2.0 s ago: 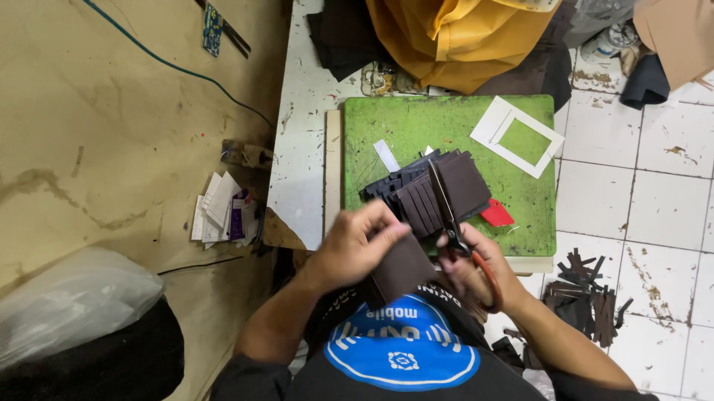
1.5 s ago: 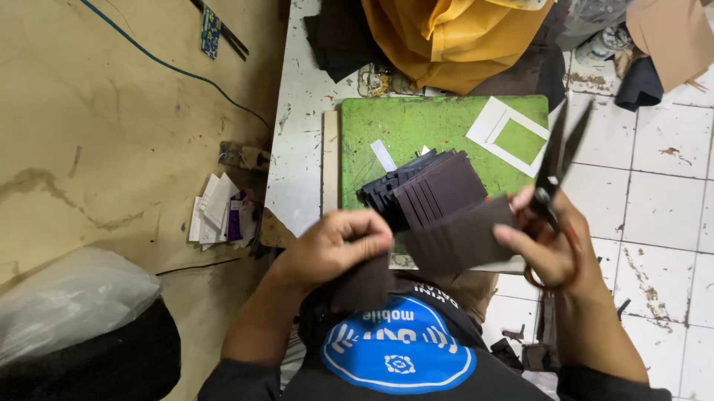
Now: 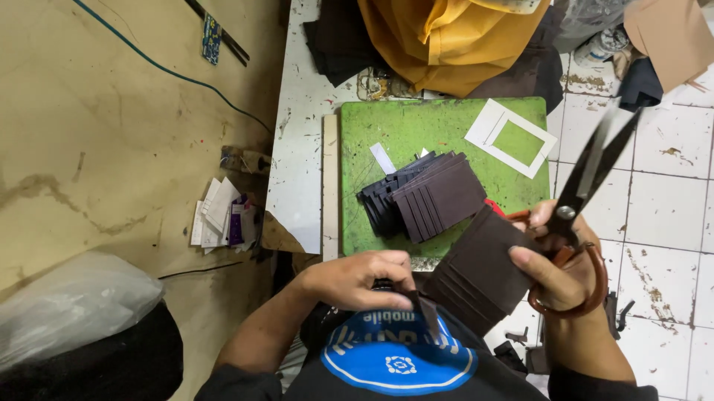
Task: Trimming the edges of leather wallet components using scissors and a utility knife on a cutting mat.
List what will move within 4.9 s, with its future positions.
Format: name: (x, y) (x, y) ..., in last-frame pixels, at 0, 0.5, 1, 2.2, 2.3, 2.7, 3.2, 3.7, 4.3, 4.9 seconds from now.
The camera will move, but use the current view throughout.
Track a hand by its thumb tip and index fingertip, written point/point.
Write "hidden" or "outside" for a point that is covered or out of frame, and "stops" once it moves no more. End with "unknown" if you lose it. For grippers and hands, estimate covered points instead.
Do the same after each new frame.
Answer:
scissors with brown handles: (566, 217) (489, 238) (449, 250) (466, 271) (456, 277) (452, 257) (507, 159) (489, 150) stops
stack of dark leather wallet panels: (424, 196) (424, 196) (424, 196) (424, 196) (424, 196) (424, 196) (441, 206) (428, 208) (369, 228) (314, 192)
brown leather card-slot panel: (424, 312) (312, 193) (316, 200) (371, 243) (374, 244) (381, 243) (423, 211) hidden hidden hidden
brown leather card-slot panel: (482, 271) (388, 230) (386, 241) (449, 210) (449, 210) (449, 210) hidden hidden hidden hidden
left hand: (406, 306)/(411, 299) (394, 205)/(391, 210) (390, 223)/(387, 223) (394, 219)/(396, 216) (396, 221)/(394, 219) (401, 221)/(400, 209) (446, 195)/(427, 160) (444, 228)/(409, 175) (372, 266)/(358, 202) (307, 207)/(310, 156)
right hand: (516, 254)/(531, 224) (503, 246)/(473, 245) (464, 255)/(436, 259) (488, 271)/(448, 278) (476, 279)/(438, 291) (465, 267)/(439, 260) (503, 179)/(506, 149) (478, 198)/(472, 184) (456, 206)/(459, 181) (444, 206)/(445, 188)

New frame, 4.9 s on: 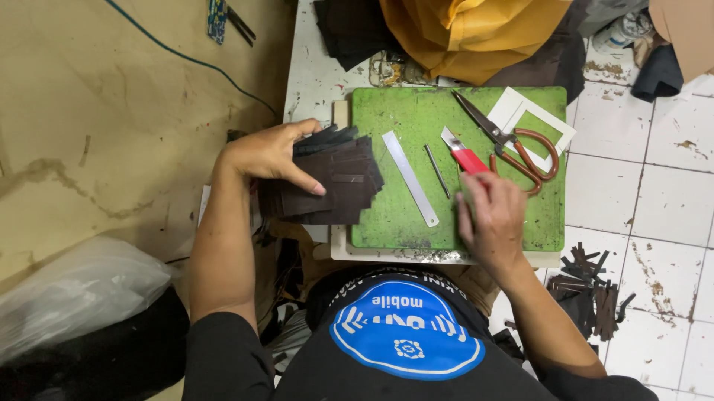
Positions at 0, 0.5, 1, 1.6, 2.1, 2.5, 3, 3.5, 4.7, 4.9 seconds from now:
steel ruler: (411, 178) (411, 176) (430, 177) (449, 188) (446, 203) (421, 198) (414, 199) (416, 196) stops
brown leather card-slot panel: hidden hidden (373, 207) (395, 203) (394, 199) stops
left hand: (316, 193)/(320, 141) (325, 202)/(323, 140) (388, 197)/(397, 197) (410, 206)/(400, 162) (411, 189)/(403, 164) (407, 189)/(402, 167) (404, 190)/(407, 168) (409, 194)/(409, 167) (430, 226)/(411, 168) (430, 226)/(411, 167)
right hand: (455, 195)/(458, 177) (428, 212)/(431, 191) (443, 215)/(444, 206) (458, 232)/(460, 216) (458, 251)/(460, 228) (442, 244)/(442, 223) (425, 256)/(429, 232) (428, 252)/(432, 233) stops

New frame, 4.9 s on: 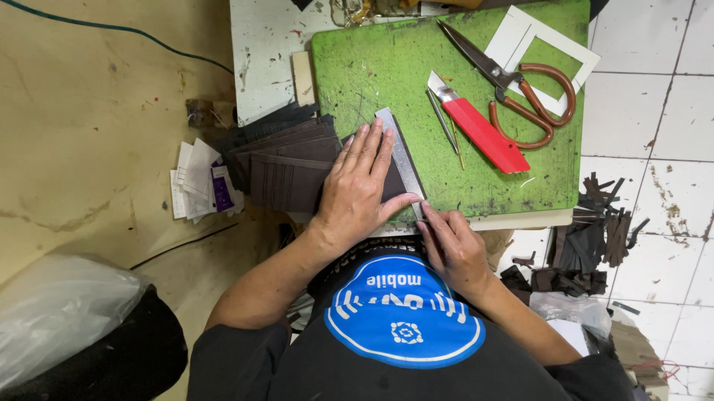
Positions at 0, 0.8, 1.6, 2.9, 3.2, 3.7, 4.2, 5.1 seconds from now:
red utility knife: (479, 127) (479, 127) (479, 127) (417, 155) (415, 152) (412, 150) (424, 180) (447, 232)
right hand: (420, 225)/(421, 206) (420, 225)/(422, 206) (450, 200)/(458, 178) (420, 197)/(424, 154) (416, 193)/(418, 149) (417, 192)/(416, 145) (433, 226)/(427, 180) (454, 280)/(455, 233)

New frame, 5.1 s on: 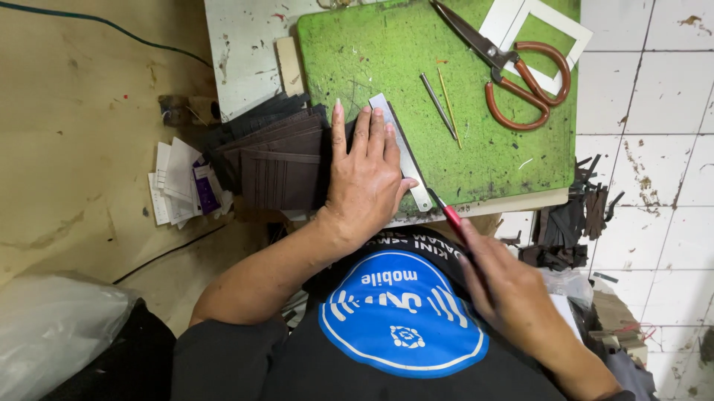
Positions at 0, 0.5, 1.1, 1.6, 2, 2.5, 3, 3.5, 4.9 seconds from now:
red utility knife: (454, 218) (446, 117) (465, 116) stops
steel ruler: (402, 153) (399, 165) (409, 152) (416, 118) stops
brown leather card-slot panel: (368, 159) (368, 162) (385, 169) (380, 168) (383, 167) (379, 169) (381, 168) (381, 167) (387, 170)
left hand: (418, 186)/(393, 127) (417, 187)/(393, 132) (404, 171)/(384, 125) (404, 178)/(394, 146) (405, 175)/(399, 151) (404, 175)/(398, 151) (404, 175)/(395, 152) stops
right hand: (464, 266)/(464, 219) (446, 152)/(439, 117) (441, 177)/(441, 158) (431, 178)/(431, 168) (430, 174)/(435, 165) (419, 158)/(424, 150) (413, 150)/(416, 141) (412, 147)/(411, 138) (424, 112)/(428, 102)

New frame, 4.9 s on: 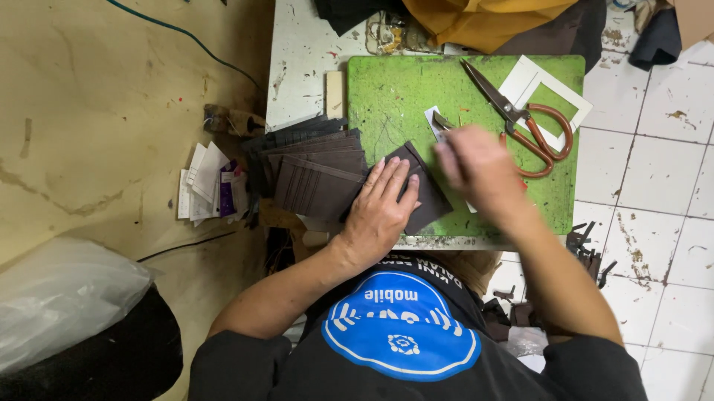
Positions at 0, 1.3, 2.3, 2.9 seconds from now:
scissors with brown handles: (515, 116) (483, 267) stops
brown leather card-slot panel: (406, 192) (416, 184) stops
left hand: (421, 198)/(415, 180) (442, 218)/(448, 205) (450, 217)/(454, 207) (450, 217)/(455, 207)
right hand: (444, 147)/(448, 139) (526, 264)/(463, 280) (527, 265)/(466, 272) (518, 272)/(467, 272)

